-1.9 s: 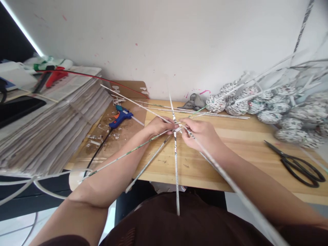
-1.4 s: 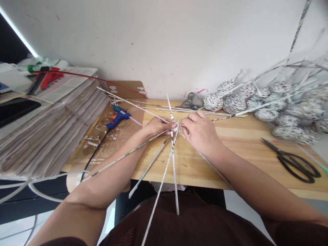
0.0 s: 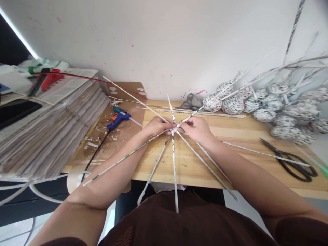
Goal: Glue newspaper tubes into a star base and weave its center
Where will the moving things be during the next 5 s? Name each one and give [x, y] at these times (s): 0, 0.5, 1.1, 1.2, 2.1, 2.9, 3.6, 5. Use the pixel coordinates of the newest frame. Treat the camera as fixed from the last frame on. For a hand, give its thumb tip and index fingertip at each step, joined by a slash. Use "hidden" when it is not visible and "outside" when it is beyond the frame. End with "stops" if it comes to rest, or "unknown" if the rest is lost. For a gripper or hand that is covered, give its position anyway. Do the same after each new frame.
newspaper tube star base: [174, 129] [174, 129] [174, 131] [174, 131] [174, 132] [175, 133] [181, 129] [165, 116]
left hand: [179, 126]/[176, 126] [179, 127]/[176, 128] [179, 128]/[175, 130] [179, 128]/[174, 130] [178, 131]/[176, 131] [177, 131]/[176, 131] [185, 130]/[180, 128] [167, 108]/[164, 114]
right hand: [180, 123]/[180, 126] [180, 121]/[181, 123] [181, 121]/[185, 127] [180, 120]/[187, 127] [181, 132]/[179, 131] [182, 137]/[179, 140] [197, 140]/[194, 139] [175, 99]/[176, 102]

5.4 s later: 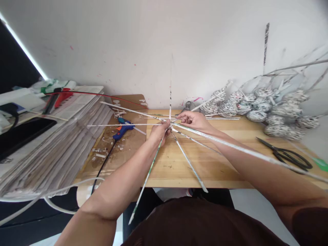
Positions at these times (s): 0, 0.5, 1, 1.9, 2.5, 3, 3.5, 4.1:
newspaper tube star base: [171, 124] [174, 128] [175, 129] [176, 130] [179, 132] stops
left hand: [171, 119]/[169, 123] [177, 122]/[172, 127] [176, 124]/[173, 127] [178, 124]/[174, 128] [182, 127]/[177, 128] [180, 126]/[175, 126] [182, 127]/[178, 128] [181, 128]/[178, 129]
right hand: [178, 124]/[177, 119] [179, 127]/[179, 125] [177, 130]/[175, 134] [182, 126]/[180, 125] [181, 128]/[186, 129] [180, 127]/[183, 128] stops

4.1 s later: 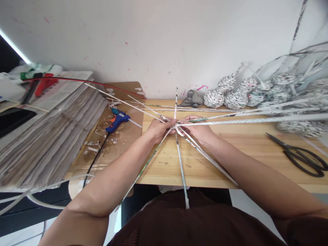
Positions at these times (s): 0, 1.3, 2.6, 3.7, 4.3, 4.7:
right hand: [178, 121]/[182, 123] [197, 110]/[191, 108] [181, 118]/[183, 117] [178, 120]/[178, 121] stops

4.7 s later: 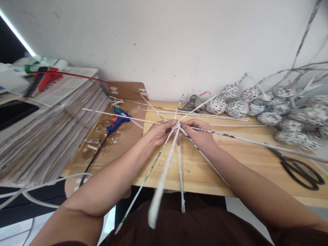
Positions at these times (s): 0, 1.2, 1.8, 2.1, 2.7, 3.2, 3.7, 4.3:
right hand: [182, 125]/[181, 125] [183, 128]/[179, 130] [176, 135]/[175, 127] [179, 133]/[177, 127] [182, 125]/[180, 126] [181, 124]/[179, 125] [178, 126]/[180, 126] [178, 125]/[180, 126]

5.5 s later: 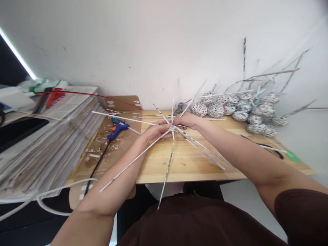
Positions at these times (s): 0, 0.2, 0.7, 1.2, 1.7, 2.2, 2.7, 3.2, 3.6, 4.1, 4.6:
left hand: [172, 127]/[173, 122] [172, 127]/[171, 127] stops
right hand: [172, 126]/[176, 125] [169, 127]/[172, 126] [168, 127]/[173, 126] [168, 126]/[173, 127] [175, 120]/[174, 116] [180, 110]/[188, 120] [177, 119]/[178, 113] [184, 96]/[186, 103] [179, 112]/[182, 118] [179, 101]/[181, 105] [177, 122]/[178, 124]

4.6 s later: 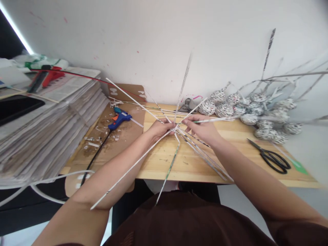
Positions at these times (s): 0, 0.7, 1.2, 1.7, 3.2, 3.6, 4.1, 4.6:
newspaper tube star base: [176, 128] [177, 128] [175, 129] [174, 128] [178, 115] [180, 112] [178, 117] [180, 126]
left hand: [177, 125]/[175, 124] [177, 126]/[176, 124] [177, 123]/[173, 124] [179, 125]/[172, 118] [178, 121]/[178, 108] [173, 113]/[174, 106] [176, 120]/[177, 120] [180, 128]/[180, 122]
right hand: [184, 118]/[185, 120] [183, 130]/[182, 130] [183, 133]/[180, 133] [184, 129]/[180, 130] [179, 111]/[179, 115] [182, 108]/[182, 110] [176, 114]/[180, 117] [178, 122]/[178, 125]

